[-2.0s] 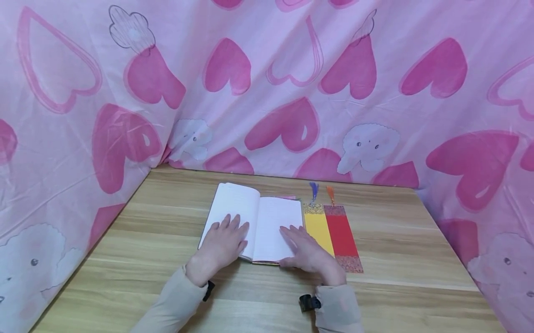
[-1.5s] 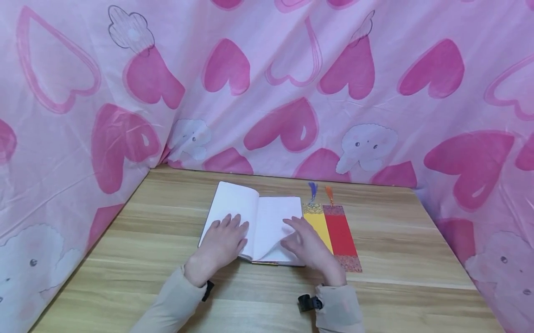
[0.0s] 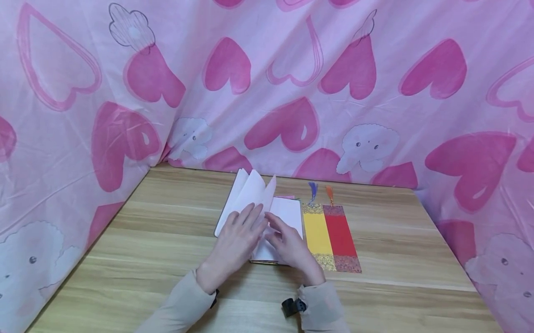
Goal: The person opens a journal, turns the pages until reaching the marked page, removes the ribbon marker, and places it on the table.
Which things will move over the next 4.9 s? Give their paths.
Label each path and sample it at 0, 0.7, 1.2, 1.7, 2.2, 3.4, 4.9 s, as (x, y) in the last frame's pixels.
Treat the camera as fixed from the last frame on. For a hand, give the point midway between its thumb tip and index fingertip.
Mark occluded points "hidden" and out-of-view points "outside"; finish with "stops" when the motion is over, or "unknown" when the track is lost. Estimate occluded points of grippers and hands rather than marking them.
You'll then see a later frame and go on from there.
left hand: (262, 228) (243, 228) (242, 234) (240, 236) (239, 237) (271, 230) (249, 238)
right hand: (265, 225) (266, 243) (282, 243) (286, 247) (285, 251) (275, 217) (280, 215)

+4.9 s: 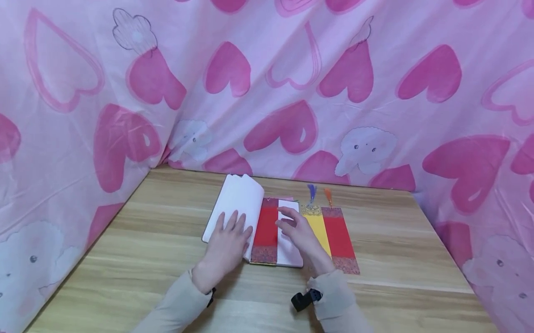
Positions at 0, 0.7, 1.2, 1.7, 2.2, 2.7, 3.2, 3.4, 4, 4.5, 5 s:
red bookmark with pink tassel: (266, 231) (265, 232) (265, 229) (284, 210) (318, 196) (348, 199) (358, 224) (361, 231) (363, 236) stops
right hand: (279, 216) (280, 217) (272, 222) (291, 204) (324, 189) (355, 192) (366, 219) (369, 224) (372, 233) (373, 239) (368, 234)

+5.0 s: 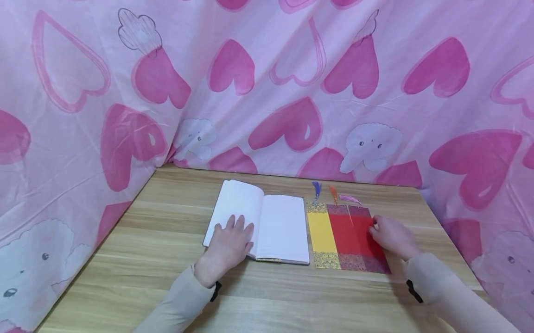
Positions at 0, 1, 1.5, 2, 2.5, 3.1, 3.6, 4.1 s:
right hand: (374, 231) (299, 224) (280, 241) (283, 246) (289, 239) (270, 215) (254, 227) (251, 230)

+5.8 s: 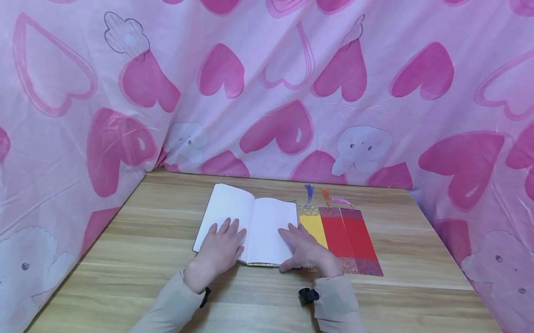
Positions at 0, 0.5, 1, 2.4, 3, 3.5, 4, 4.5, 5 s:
right hand: (280, 251) (288, 244) (275, 221) (243, 239) (235, 256) (254, 253) (273, 248) (277, 250) (274, 223)

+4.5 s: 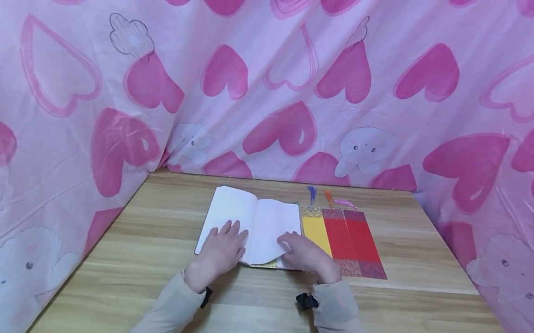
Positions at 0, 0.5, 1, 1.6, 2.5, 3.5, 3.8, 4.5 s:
yellow bookmark with green tassel: (269, 265) (269, 265) (269, 265) (269, 265) (269, 265) (269, 265) (269, 265) (263, 232)
left hand: (245, 243) (245, 242) (245, 239) (232, 227) (241, 230) (241, 236) stops
right hand: (279, 252) (277, 224) (275, 213) (240, 235) (229, 260) (285, 210) (285, 211) (272, 225)

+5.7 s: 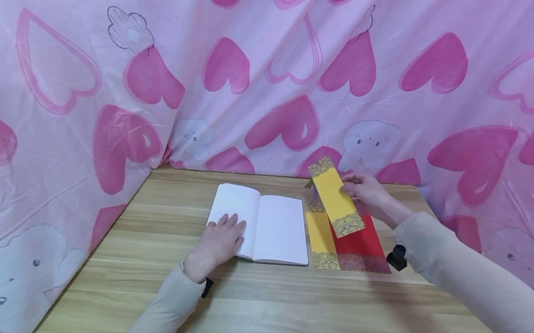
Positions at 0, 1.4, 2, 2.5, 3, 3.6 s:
yellow bookmark with green tassel: (335, 196) (392, 229) (392, 235) (390, 237) stops
left hand: (244, 233) (244, 233) (244, 233) (244, 233) (243, 232) (246, 221)
right hand: (342, 186) (399, 223) (402, 229) (401, 235) (396, 231) (376, 214)

